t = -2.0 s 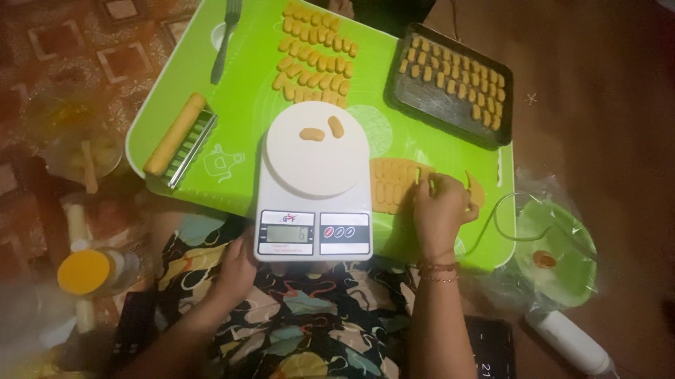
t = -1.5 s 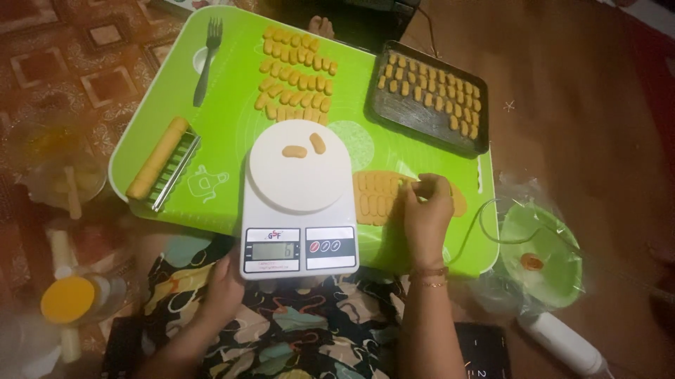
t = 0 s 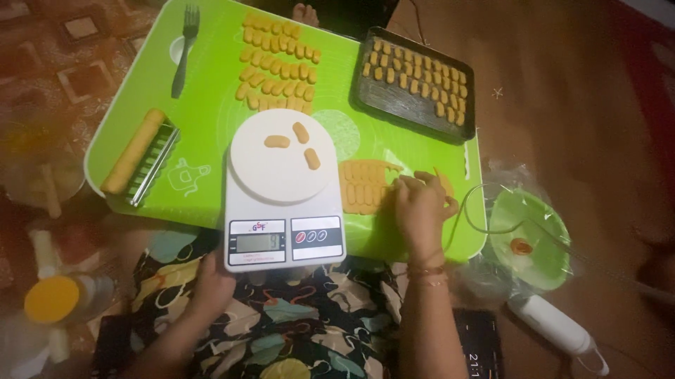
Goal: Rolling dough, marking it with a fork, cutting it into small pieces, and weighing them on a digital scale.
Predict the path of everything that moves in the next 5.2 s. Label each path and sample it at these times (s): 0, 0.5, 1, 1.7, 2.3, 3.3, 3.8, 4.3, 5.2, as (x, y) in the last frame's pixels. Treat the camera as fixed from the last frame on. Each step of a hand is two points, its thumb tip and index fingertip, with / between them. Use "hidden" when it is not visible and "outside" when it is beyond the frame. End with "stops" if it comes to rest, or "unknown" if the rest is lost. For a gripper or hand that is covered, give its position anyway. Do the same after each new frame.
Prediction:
small oblong dough piece: hidden hidden hidden (386, 171) (386, 167) (297, 182) stops
left hand: (240, 255)/(253, 246) (239, 255)/(253, 251) (239, 253)/(256, 254) (246, 257)/(249, 246) (245, 253)/(249, 247) (240, 254)/(249, 248) (242, 259)/(251, 252) (248, 258)/(249, 249) (250, 263)/(253, 255)
right hand: (401, 186)/(401, 183) (374, 179)/(383, 186) (381, 175)/(396, 166) (381, 173)/(390, 163) (393, 166)/(391, 154) (396, 157)/(403, 142) (409, 196)/(404, 183) (414, 191)/(402, 183) (410, 193)/(406, 188)

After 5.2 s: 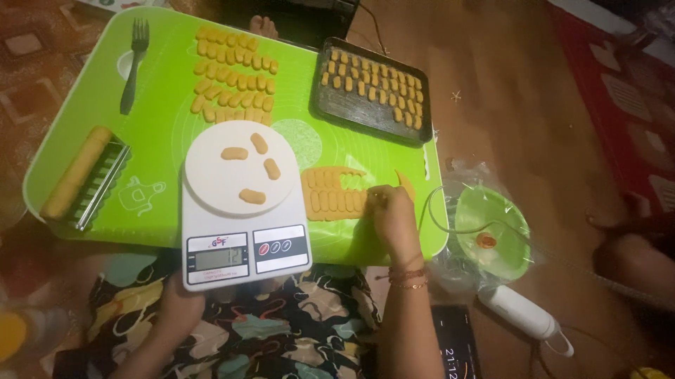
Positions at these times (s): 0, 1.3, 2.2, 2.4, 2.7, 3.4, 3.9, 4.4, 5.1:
small oblong dough piece: hidden (382, 202) (367, 203) (331, 195) (264, 176) (242, 181) stops
small oblong dough piece: hidden hidden hidden hidden hidden hidden hidden (365, 196) (379, 195)
left hand: (215, 283)/(219, 275) (222, 286)/(226, 281) (216, 276)/(218, 273) (218, 277)/(220, 273) (221, 273)/(224, 271) (231, 286)/(235, 285) (229, 288)/(233, 288) (236, 287)/(240, 288) (242, 287)/(245, 290)
right hand: (374, 200)/(370, 195) (389, 208)/(386, 195) (368, 209)/(372, 189) (330, 206)/(338, 183) (260, 184)/(267, 170) (391, 207)/(389, 200) (364, 205)/(368, 201) (362, 198)/(378, 190) (387, 188)/(381, 176)

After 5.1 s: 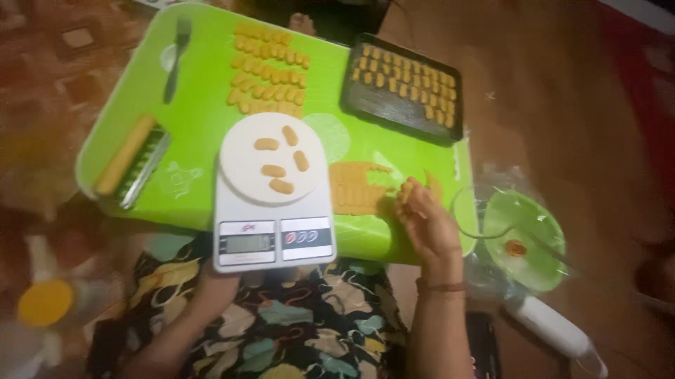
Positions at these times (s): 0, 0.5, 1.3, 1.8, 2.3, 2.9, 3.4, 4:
small oblong dough piece: (406, 191) hidden hidden hidden (265, 245) (243, 156) stops
left hand: (267, 274)/(269, 277) (260, 272)/(262, 278) (277, 285)/(279, 232) (281, 289)/(283, 238) (261, 240)/(266, 224) (236, 150)/(234, 137) (146, 202)/(156, 195) (119, 211)/(132, 204)
right hand: (415, 183)/(409, 172) (386, 197)/(391, 184) (283, 293)/(305, 229) (272, 307)/(292, 238) (278, 300)/(308, 210) (385, 221)/(396, 197) (406, 214)/(404, 205) (400, 201)/(402, 190)

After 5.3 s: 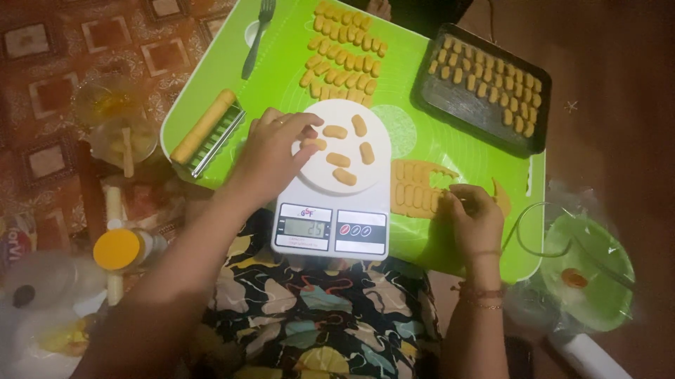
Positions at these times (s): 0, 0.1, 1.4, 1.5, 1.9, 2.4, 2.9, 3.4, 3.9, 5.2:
small oblong dough piece: (314, 144) (314, 141) (340, 122) stops
small oblong dough piece: hidden hidden hidden hidden hidden hidden (442, 203) (435, 216) (423, 242) (334, 143)
left hand: (311, 150)/(319, 126) (309, 146)/(315, 120) (329, 121)/(330, 98) (319, 117)/(320, 100) (293, 145)/(302, 134) (287, 147)/(298, 136) (286, 153)/(297, 143) (381, 208)/(390, 195) (418, 244)/(419, 249) (274, 134)/(267, 120)
right hand: (447, 196)/(452, 189) (448, 195)/(452, 188) (465, 195)/(468, 190) (471, 201)/(472, 198) (447, 208)/(450, 198) (438, 204)/(444, 195) (444, 203)/(457, 187) (444, 217)/(447, 194) (421, 249)/(425, 229) (460, 231)/(460, 224)

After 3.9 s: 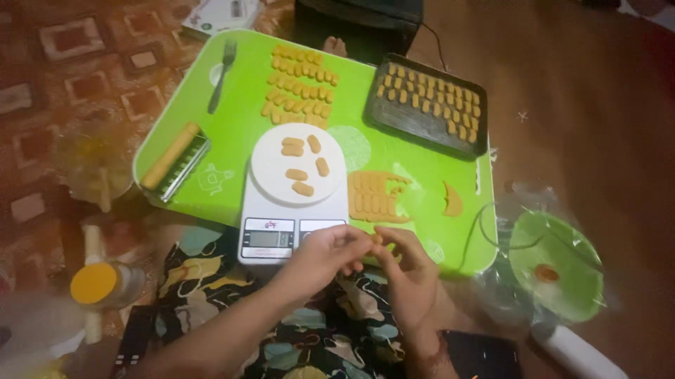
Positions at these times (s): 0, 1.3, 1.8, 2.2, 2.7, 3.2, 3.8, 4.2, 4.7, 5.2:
small oblong dough piece: (376, 241) (291, 162) (294, 166) (288, 164) (281, 161) (226, 135) (289, 153) (291, 161) (292, 161) (297, 168)
left hand: (369, 241)/(373, 248) (233, 158)/(227, 146) (291, 163)/(295, 161) (287, 169)/(284, 175) (273, 164)/(278, 161) (232, 143)/(227, 130) (289, 160)/(287, 150) (261, 143)/(266, 138) (283, 165)/(285, 157) (282, 177)/(294, 166)
right hand: (374, 247)/(376, 229) (413, 230)/(412, 223) (419, 234)/(421, 233) (418, 236)/(419, 235) (419, 237)/(417, 236) (417, 236)/(418, 239) (417, 237)/(418, 237) (422, 234)/(419, 235) (418, 235)/(414, 235) (416, 236)/(412, 237)

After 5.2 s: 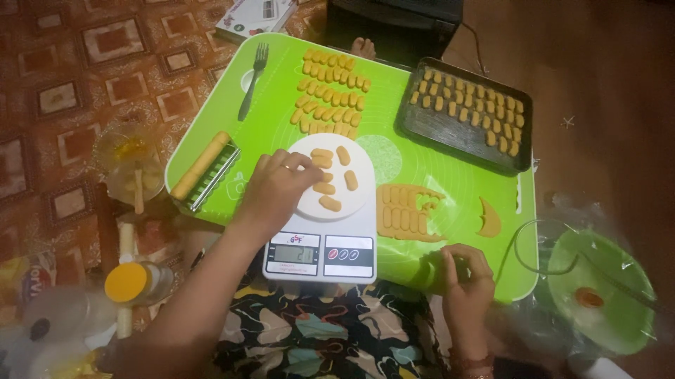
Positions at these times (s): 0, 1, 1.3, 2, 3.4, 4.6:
left hand: (309, 185)/(321, 175) (185, 194)/(193, 187) (195, 199)/(203, 189) (196, 202)/(207, 194) (367, 287)/(374, 266) (353, 297)/(357, 291)
right hand: (447, 253)/(443, 254) (467, 244)/(465, 244) (458, 240)/(454, 233) (419, 233)/(424, 222) (374, 283)/(378, 263) (347, 301)/(348, 284)

